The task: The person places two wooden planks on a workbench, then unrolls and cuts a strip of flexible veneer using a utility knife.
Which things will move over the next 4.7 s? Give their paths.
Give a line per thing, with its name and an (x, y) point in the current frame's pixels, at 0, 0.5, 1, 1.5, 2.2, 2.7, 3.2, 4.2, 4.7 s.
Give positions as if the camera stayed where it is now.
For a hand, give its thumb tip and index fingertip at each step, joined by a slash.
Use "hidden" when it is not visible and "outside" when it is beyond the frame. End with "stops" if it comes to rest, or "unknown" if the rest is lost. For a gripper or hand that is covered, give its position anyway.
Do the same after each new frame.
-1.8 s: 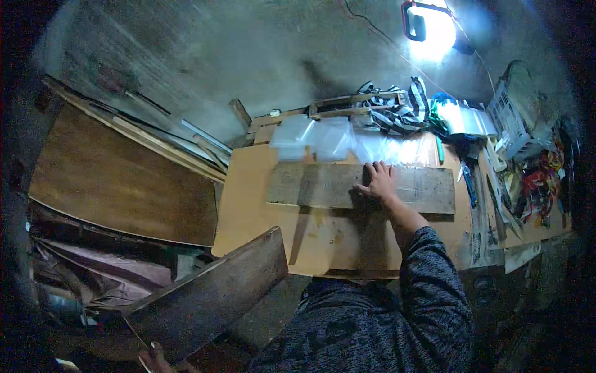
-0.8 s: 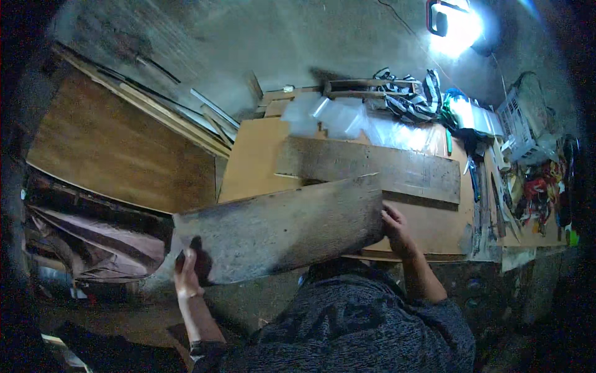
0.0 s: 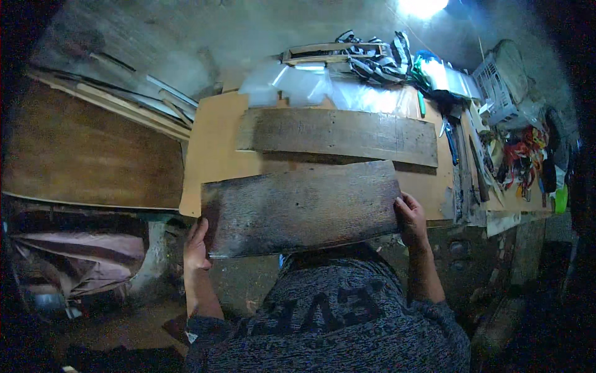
dark wooden plank: (303, 209) (298, 209) (271, 216) (275, 238) (252, 255) (248, 254) (274, 236) (327, 194) (337, 193)
left hand: (216, 237)/(203, 216) (198, 227)/(197, 217) (174, 250)/(180, 235) (178, 263)/(180, 253) (158, 265)/(161, 259) (160, 268)/(163, 260) (188, 262)/(180, 233) (243, 218)/(242, 209) (294, 230)/(294, 221)
right hand: (400, 199)/(395, 192) (395, 200)/(391, 189) (380, 197)/(373, 185) (391, 198)/(392, 178) (368, 207)/(365, 209) (378, 207)/(371, 204) (397, 231)/(385, 220) (390, 232)/(381, 230) (382, 240)/(369, 240)

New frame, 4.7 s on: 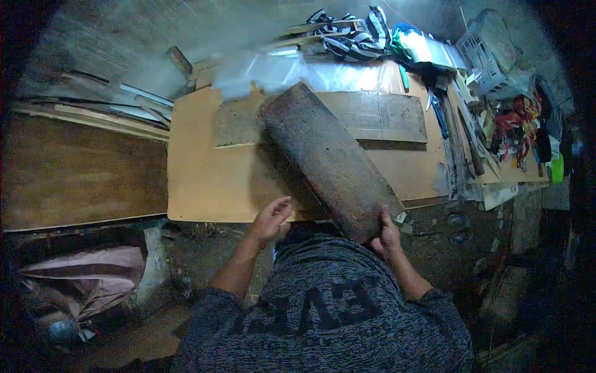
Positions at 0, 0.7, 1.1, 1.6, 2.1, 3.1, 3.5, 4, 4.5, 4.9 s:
dark wooden plank: (329, 163) (323, 159) (311, 163) (310, 156) (312, 159) (324, 159) (322, 159) (324, 155) stops
left hand: (289, 208)/(288, 199) (318, 212)/(299, 198) (284, 206)/(273, 190) (292, 213)/(272, 191) (297, 214)/(275, 191) (304, 208)/(288, 191) (308, 214)/(294, 195) (299, 193)/(285, 175) (291, 172)/(275, 152) (290, 172)/(273, 153)
right hand: (384, 207)/(370, 209) (364, 223)/(358, 227) (362, 228)/(372, 228) (329, 187)/(343, 159) (338, 162)/(359, 142) (313, 179)/(313, 158) (311, 173)/(310, 154) (353, 148)/(368, 133) (371, 150)/(383, 136) (371, 153)/(383, 138)

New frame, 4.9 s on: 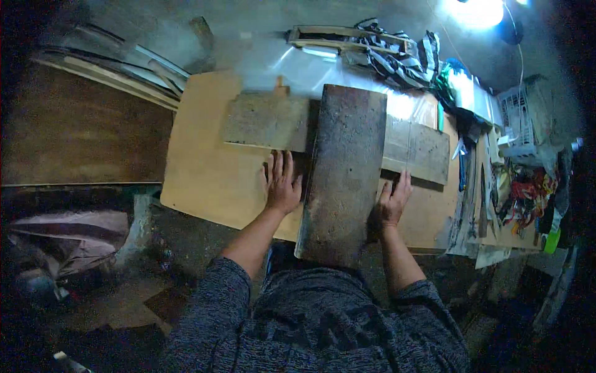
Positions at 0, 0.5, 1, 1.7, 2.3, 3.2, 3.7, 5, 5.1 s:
bundle of translucent plastic strips: (307, 67) (307, 67) (307, 67) (307, 67) (311, 66) (342, 201) (304, 223) (398, 226) (520, 228)
left hand: (299, 177)/(288, 152) (294, 185)/(289, 164) (243, 169)/(232, 152) (253, 172)/(237, 149) (252, 173)/(238, 149) (294, 239)/(306, 235) (282, 221)/(297, 207) (299, 218)/(327, 213) (308, 221)/(335, 222)
right hand: (389, 181)/(405, 170) (390, 179)/(406, 171) (366, 194)/(386, 182) (308, 73)/(297, 58) (296, 48)/(295, 39) (346, 214)/(348, 203) (348, 248)/(342, 238) (421, 254)/(423, 244) (475, 238)/(470, 235)

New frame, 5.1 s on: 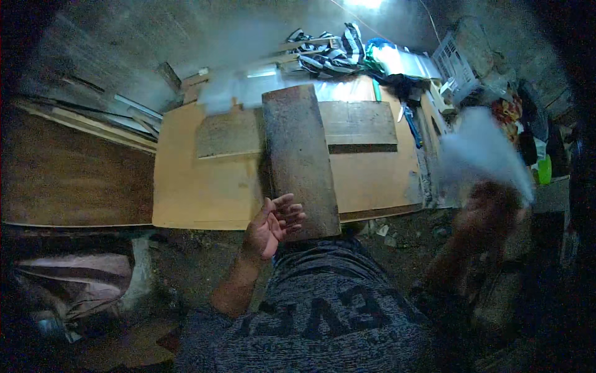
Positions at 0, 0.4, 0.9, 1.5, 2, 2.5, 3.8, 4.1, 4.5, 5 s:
bundle of translucent plastic strips: (482, 157) (418, 168) (375, 197) (331, 201) (333, 193) (311, 200) (273, 187) (280, 198) (299, 225) (302, 194)
left hand: (267, 196)/(293, 196) (269, 202)/(287, 198) (298, 212)/(314, 211) (292, 198)/(301, 195) (287, 188)/(317, 191) (300, 198)/(313, 192) (218, 193)/(211, 192) (214, 205)/(205, 201) (230, 232)/(232, 230) (247, 204)/(249, 204)
right hand: (437, 181)/(431, 181) (448, 197)/(441, 189) (397, 191)/(394, 193) (344, 194)/(341, 193) (341, 192)/(339, 193) (327, 197)/(328, 187) (352, 188)/(346, 187) (363, 191)/(363, 190) (380, 195)/(369, 195) (365, 173)/(362, 173)

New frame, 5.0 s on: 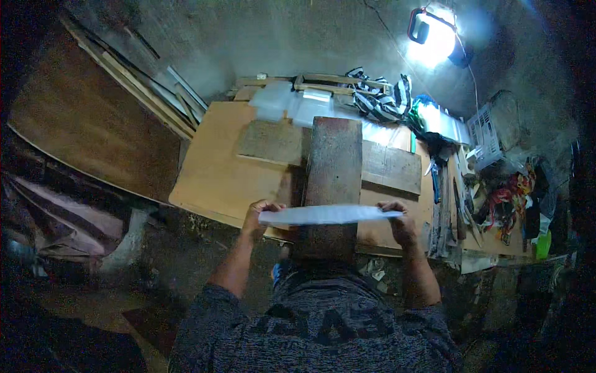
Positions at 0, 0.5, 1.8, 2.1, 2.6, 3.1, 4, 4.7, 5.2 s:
bundle of translucent plastic strips: (331, 214) (331, 216) (343, 195) (337, 221) (328, 216) (324, 200) (343, 236) (331, 231) (355, 209)
left hand: (276, 210)/(278, 211) (277, 212)/(277, 209) (330, 207)/(336, 206) (330, 208)/(337, 206) (311, 187)/(321, 185) (285, 181)/(289, 172) (264, 223)/(262, 218) (302, 208)/(306, 199) (340, 189)/(341, 181)
right hand: (390, 210)/(387, 210) (390, 214)/(390, 212) (360, 204)/(356, 201) (354, 207)/(352, 202) (347, 225)/(352, 211) (361, 225)/(357, 221) (415, 233)/(408, 229) (371, 230)/(389, 201) (376, 186)/(375, 186)

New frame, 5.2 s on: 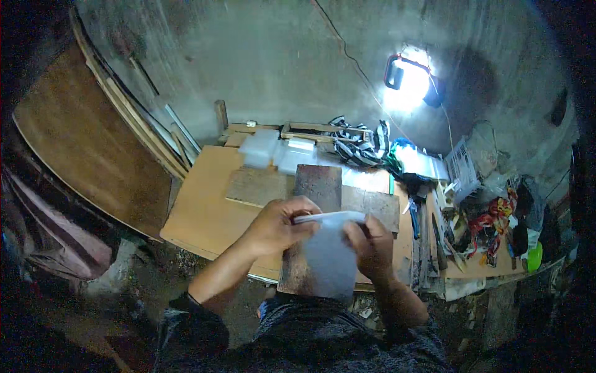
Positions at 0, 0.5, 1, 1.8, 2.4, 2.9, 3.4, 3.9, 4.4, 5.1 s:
bundle of translucent plastic strips: (330, 247) (318, 232) (316, 231) (322, 227) (312, 261) (310, 258) (311, 258) (312, 258) (298, 248) (278, 238)
left hand: (316, 230)/(317, 222) (314, 228)/(317, 224) (303, 226)/(308, 222) (316, 257)/(318, 243) (298, 265)/(311, 243) (279, 251)/(293, 236) (308, 261)/(313, 254) (307, 258)/(312, 257) (294, 240)/(295, 234) (261, 228)/(258, 218)
right hand: (348, 226)/(348, 226) (336, 219)/(336, 214) (340, 213)/(339, 217) (374, 205)/(367, 206) (343, 248)/(342, 242) (339, 247)/(334, 241) (336, 249)/(334, 249) (332, 253)/(330, 248) (318, 265)/(329, 242) (318, 274)/(325, 260)

